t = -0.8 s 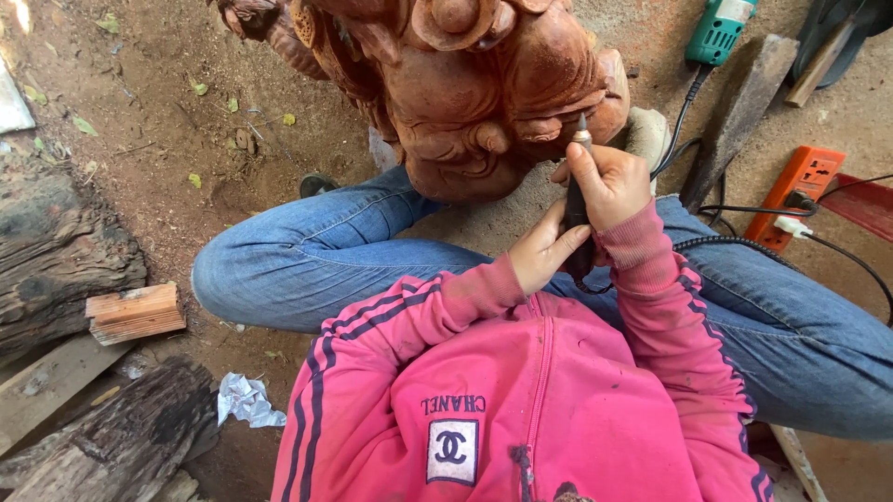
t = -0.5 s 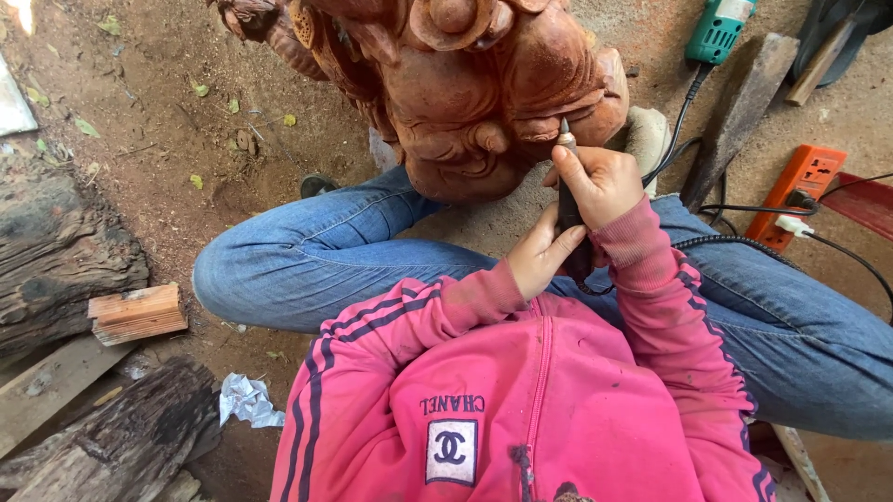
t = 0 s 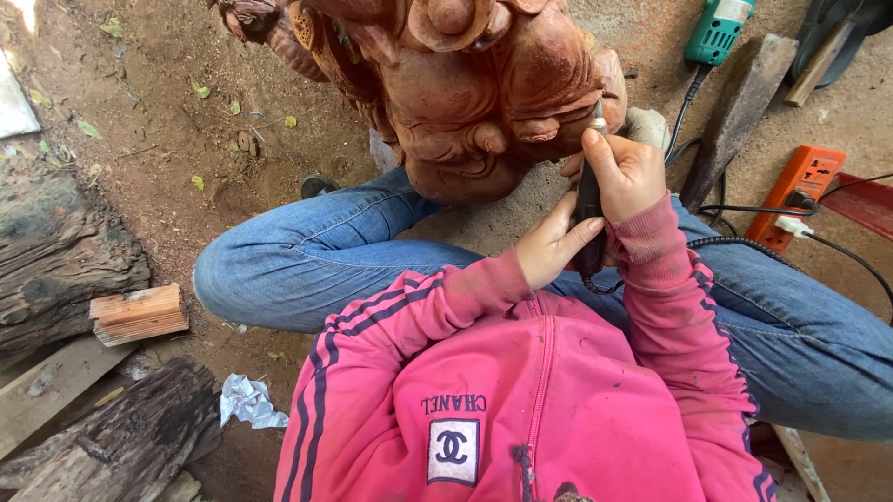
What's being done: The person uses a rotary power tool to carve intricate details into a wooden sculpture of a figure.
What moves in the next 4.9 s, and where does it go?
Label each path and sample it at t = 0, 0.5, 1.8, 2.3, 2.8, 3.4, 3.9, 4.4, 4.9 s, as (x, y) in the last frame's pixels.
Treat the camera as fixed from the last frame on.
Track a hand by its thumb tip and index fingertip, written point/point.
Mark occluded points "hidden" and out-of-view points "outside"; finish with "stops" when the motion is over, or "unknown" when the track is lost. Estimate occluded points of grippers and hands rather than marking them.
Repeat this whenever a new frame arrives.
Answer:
black rotary carving handpiece: (590, 195) (584, 202) (559, 207) (534, 192) (521, 188) (513, 187) (510, 183) stops
left hand: (592, 229)/(596, 208) (603, 233)/(606, 210) (572, 229)/(569, 203) (531, 211)/(542, 179) (515, 209)/(530, 187) (506, 211)/(528, 194) (503, 207)/(525, 191) (498, 205)/(521, 191) (506, 199)/(525, 183)
right hand: (569, 146)/(557, 183) (577, 142)/(562, 179) (550, 172)/(548, 192) (530, 153)/(546, 177) (513, 143)/(546, 173) (504, 141)/(547, 176) (504, 138)/(542, 173) (505, 131)/(540, 167) (508, 125)/(546, 163)

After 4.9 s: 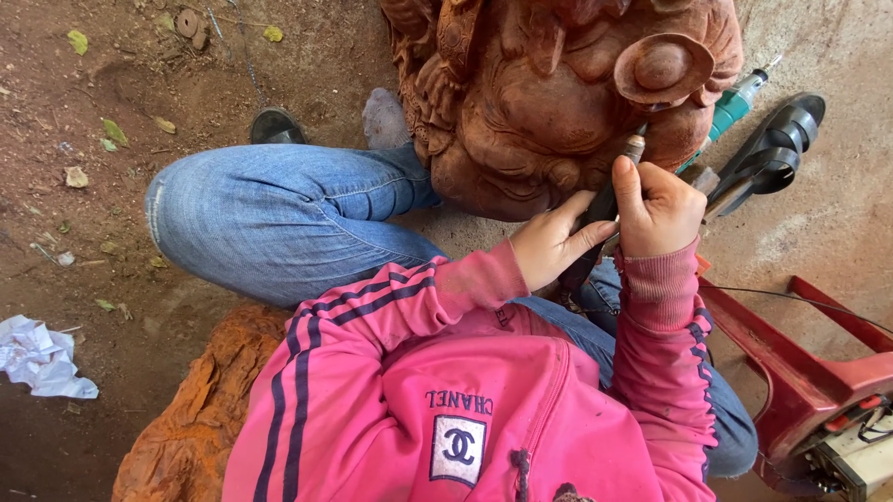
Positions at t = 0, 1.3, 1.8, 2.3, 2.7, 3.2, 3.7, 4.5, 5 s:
black rotary carving handpiece: (604, 206) (604, 210) (584, 229) (550, 215) (541, 193) (553, 191) (556, 190) (569, 195) (567, 193)
left hand: (613, 227)/(609, 216) (622, 229)/(620, 226) (591, 249)/(589, 240) (558, 240)/(549, 214) (540, 221)/(562, 168) (549, 219)/(568, 166) (548, 221)/(563, 166) (560, 227)/(574, 169) (560, 233)/(563, 170)
right hand: (623, 159)/(627, 206) (610, 166)/(617, 199) (590, 185)/(601, 220) (564, 189)/(551, 206) (555, 173)/(544, 191) (579, 167)/(560, 186) (581, 168)/(562, 183) (590, 171)/(570, 182) (588, 169)/(568, 174)

